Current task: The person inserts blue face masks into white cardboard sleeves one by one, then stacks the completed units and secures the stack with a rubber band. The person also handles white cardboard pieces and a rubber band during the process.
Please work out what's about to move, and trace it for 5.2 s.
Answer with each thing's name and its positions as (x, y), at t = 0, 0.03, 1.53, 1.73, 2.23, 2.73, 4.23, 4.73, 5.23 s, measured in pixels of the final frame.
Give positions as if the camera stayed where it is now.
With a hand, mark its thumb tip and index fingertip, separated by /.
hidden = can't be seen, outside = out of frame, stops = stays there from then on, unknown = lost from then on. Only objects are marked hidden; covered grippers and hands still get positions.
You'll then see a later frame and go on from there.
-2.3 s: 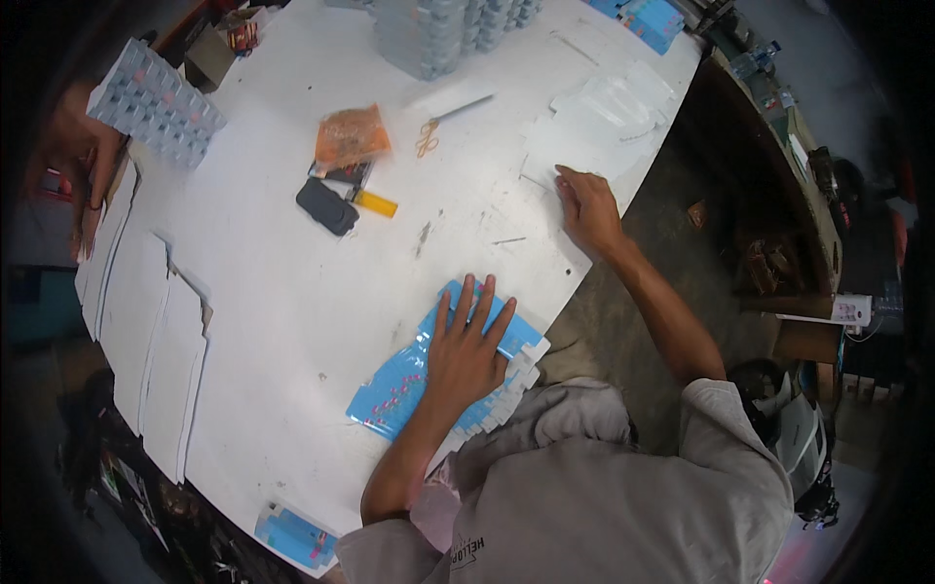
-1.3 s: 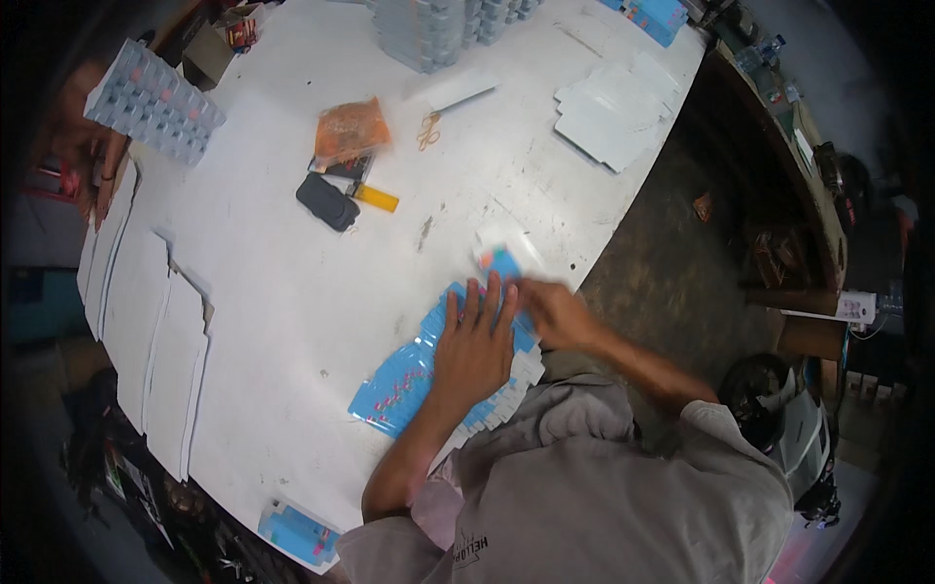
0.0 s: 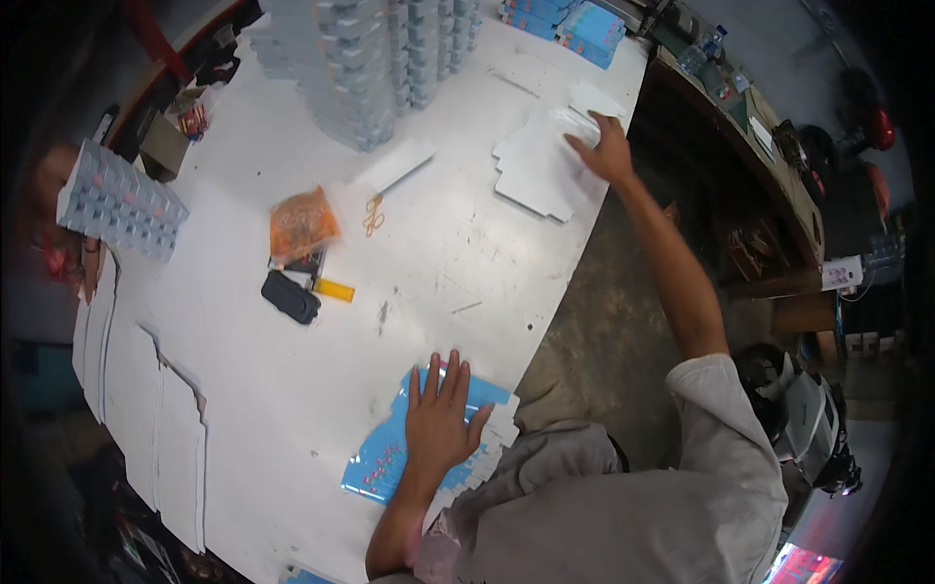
pile of flat white carton blanks: (546, 165) (549, 165) (482, 249) stops
blue and white carton blank: hidden hidden hidden hidden hidden hidden hidden (492, 286) (478, 327)
left hand: (488, 406)/(463, 364) (487, 406)/(462, 365) (477, 395)/(467, 364) (475, 393)/(461, 352) (482, 395)/(467, 356) (483, 400)/(470, 357) (476, 405)/(472, 358) (478, 406)/(473, 364) (479, 392)/(462, 353)
right hand: (567, 138)/(588, 111) (568, 135)/(589, 108) (490, 335)/(478, 315) (480, 349)/(473, 329) (490, 339)/(476, 314) (494, 328)/(487, 298) (499, 347)/(498, 329) (525, 284)/(522, 256) (487, 339)/(484, 308)

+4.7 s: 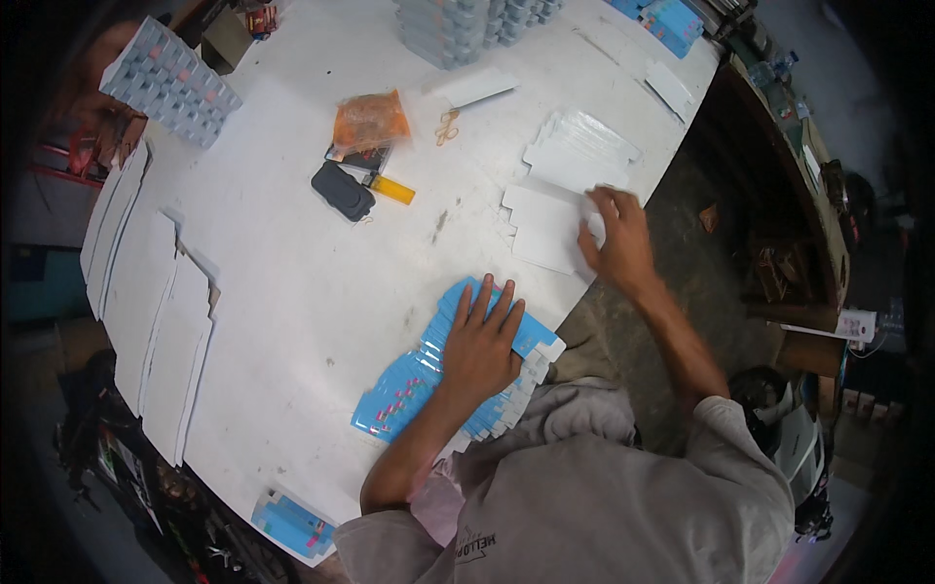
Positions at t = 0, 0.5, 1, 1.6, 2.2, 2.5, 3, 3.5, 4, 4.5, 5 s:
blue and white carton blank: (552, 226) (530, 264) hidden hidden hidden hidden hidden hidden hidden hidden hidden
blue and white carton blank: hidden hidden hidden hidden hidden hidden hidden (537, 250) (523, 275) (490, 283) hidden
left hand: (513, 346)/(517, 301) (518, 330)/(510, 287) (529, 341)/(517, 293) (525, 337)/(516, 289) (522, 339)/(515, 288) (531, 342)/(517, 293) (519, 335)/(518, 285) (526, 329)/(516, 300) (528, 328)/(516, 301) (519, 331)/(520, 285) (514, 343)/(513, 291)
right hand: (585, 232)/(588, 203) (536, 279)/(541, 246) (558, 241)/(560, 218) (535, 305)/(532, 287) (534, 299)/(529, 281) (569, 229)/(571, 205) (540, 300)/(527, 288) (551, 259)/(547, 244) (526, 288)/(526, 266) (530, 291)/(525, 272) (520, 310)/(515, 304)

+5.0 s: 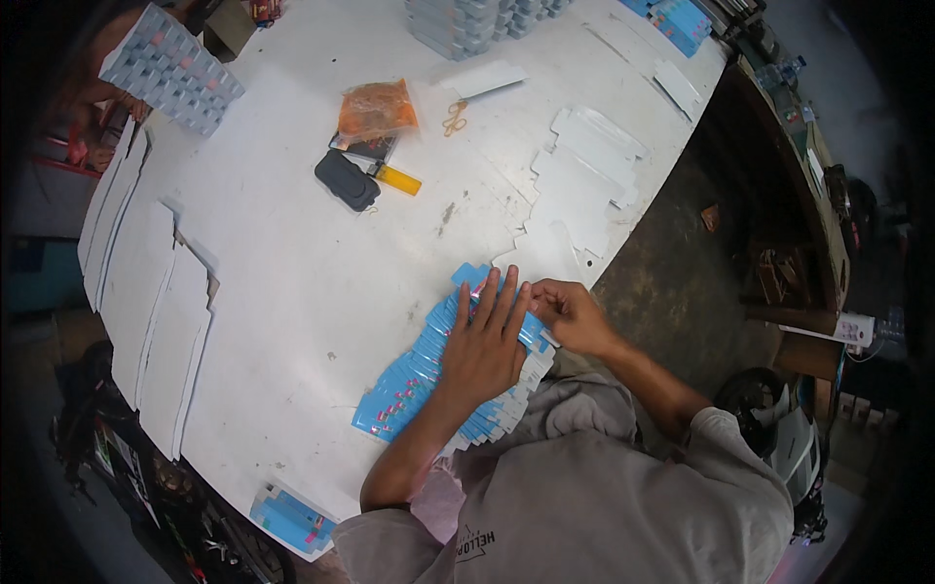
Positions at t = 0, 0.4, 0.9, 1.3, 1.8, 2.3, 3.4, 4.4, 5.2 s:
blue and white carton blank: hidden hidden hidden (565, 214) (522, 265) hidden hidden hidden hidden
left hand: (519, 340)/(519, 287) (518, 338)/(503, 301) (518, 343)/(510, 288) (537, 341)/(508, 296) (515, 332)/(511, 282) (526, 331)/(509, 290) (511, 334)/(506, 287) (528, 339)/(518, 291) (520, 331)/(519, 277)
right hand: (525, 306)/(520, 300) (540, 285)/(536, 260) (525, 301)/(522, 286) (566, 243)/(563, 224) (528, 282)/(530, 254) (546, 258)/(549, 231) (525, 296)/(536, 268) (557, 245)/(556, 233) (537, 278)/(536, 265)

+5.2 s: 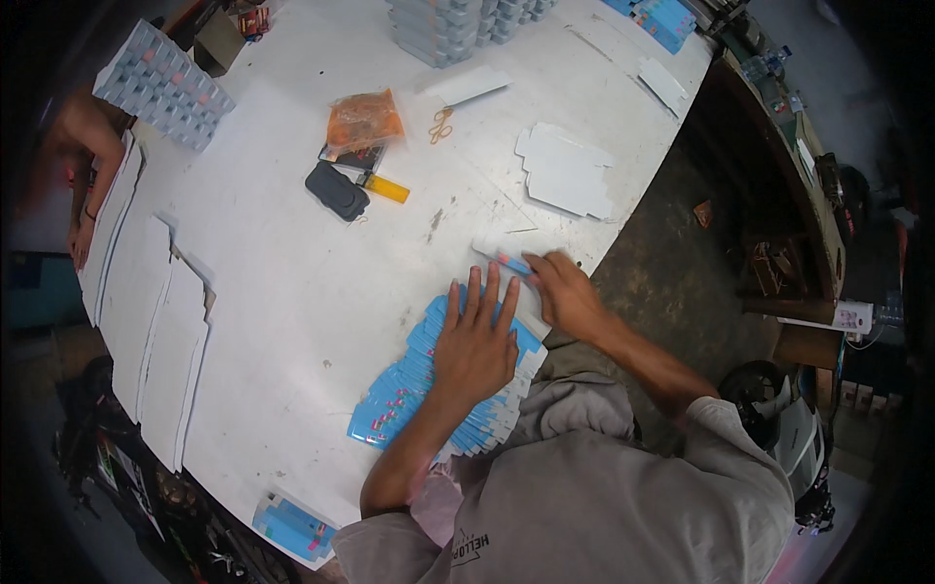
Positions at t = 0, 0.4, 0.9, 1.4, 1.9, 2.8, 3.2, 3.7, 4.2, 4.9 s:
blue and white carton blank: hidden (563, 180) (524, 254) hidden hidden hidden hidden hidden hidden hidden
blue and white carton blank: hidden hidden hidden hidden hidden (531, 244) (525, 287) (588, 204) (550, 236) (564, 212)
left hand: (512, 334)/(509, 280) (526, 340)/(508, 303) (516, 336)/(508, 299) (518, 335)/(507, 294) (516, 338)/(514, 289) (517, 335)/(510, 296) (512, 338)/(512, 282) (536, 355)/(502, 296) (523, 330)/(511, 280) (548, 364)/(509, 289)
right hand: (527, 281)/(525, 268) (574, 215)/(565, 197) (534, 260)/(533, 237) (545, 258)/(541, 235) (534, 294)/(525, 278) (542, 258)/(538, 228) (542, 278)/(534, 265) (617, 222)/(619, 196) (588, 262)/(581, 240) (584, 213)/(582, 177)

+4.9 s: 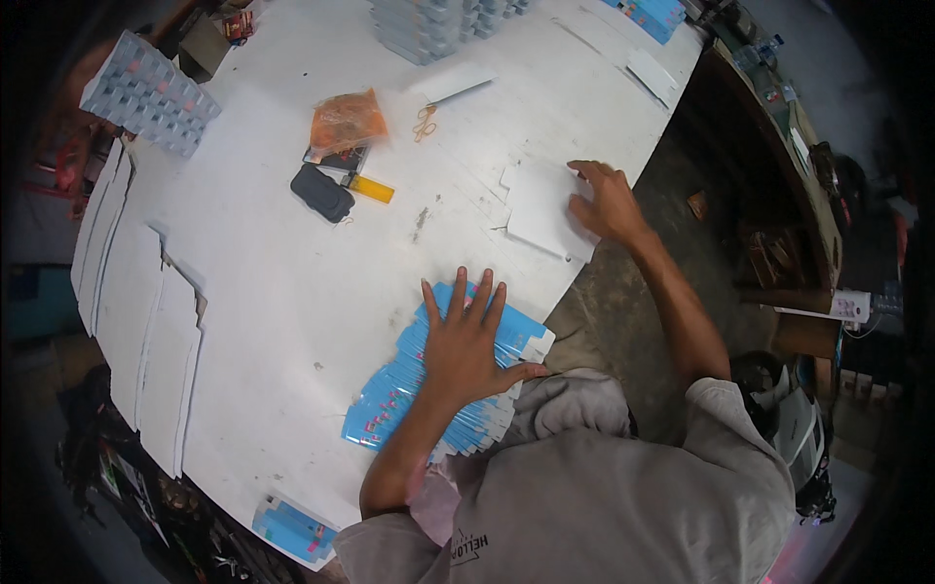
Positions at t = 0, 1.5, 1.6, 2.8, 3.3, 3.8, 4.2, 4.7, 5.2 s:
blue and white carton blank: (650, 76) (650, 76) (650, 76) (650, 76) (652, 71) (531, 179) (552, 175) (497, 245) hidden
left hand: (539, 362)/(497, 287) (504, 344)/(501, 291) (503, 345)/(499, 293) (494, 344)/(497, 294) (511, 350)/(494, 303) (510, 334)/(492, 292) (509, 326)/(493, 290) (508, 326)/(498, 279) (526, 356)/(493, 297)
right hand: (572, 208)/(570, 172) (517, 318)/(510, 306) (518, 320)/(511, 306) (508, 313)/(505, 309) (642, 102)/(656, 87) (560, 219)/(543, 190) (537, 226)/(553, 191) (531, 258)/(530, 228) (501, 268)/(474, 253)

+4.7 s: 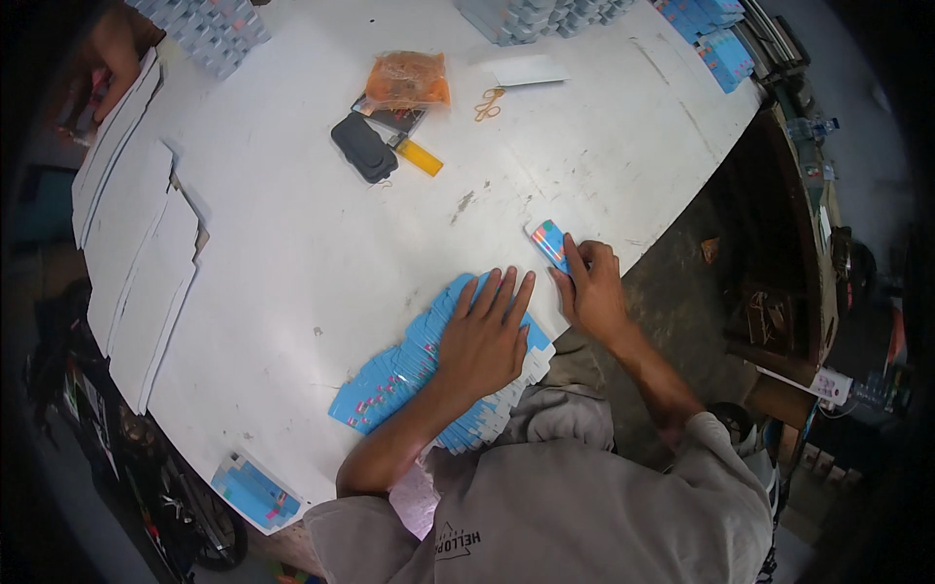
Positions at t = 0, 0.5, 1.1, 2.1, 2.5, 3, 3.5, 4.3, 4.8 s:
stack of folded blue cartons: (446, 365) (445, 369) (436, 381) (430, 381) (425, 379) (439, 327) (433, 322) (444, 357) (433, 352)
left hand: (524, 327)/(527, 278) (535, 361)/(515, 295) (471, 311)/(454, 259) (406, 376)/(338, 364) (358, 415)/(326, 434) (492, 356)/(396, 338) (459, 360)/(383, 315) (471, 390)/(428, 309) (353, 323)/(398, 307)
right hand: (561, 264)/(568, 235) (537, 269)/(509, 246) (464, 365)/(443, 292) (440, 347)/(427, 279) (442, 349)/(431, 279) (484, 278)/(441, 252) (473, 303)/(446, 261) (485, 354)/(467, 270) (424, 423)/(385, 356)

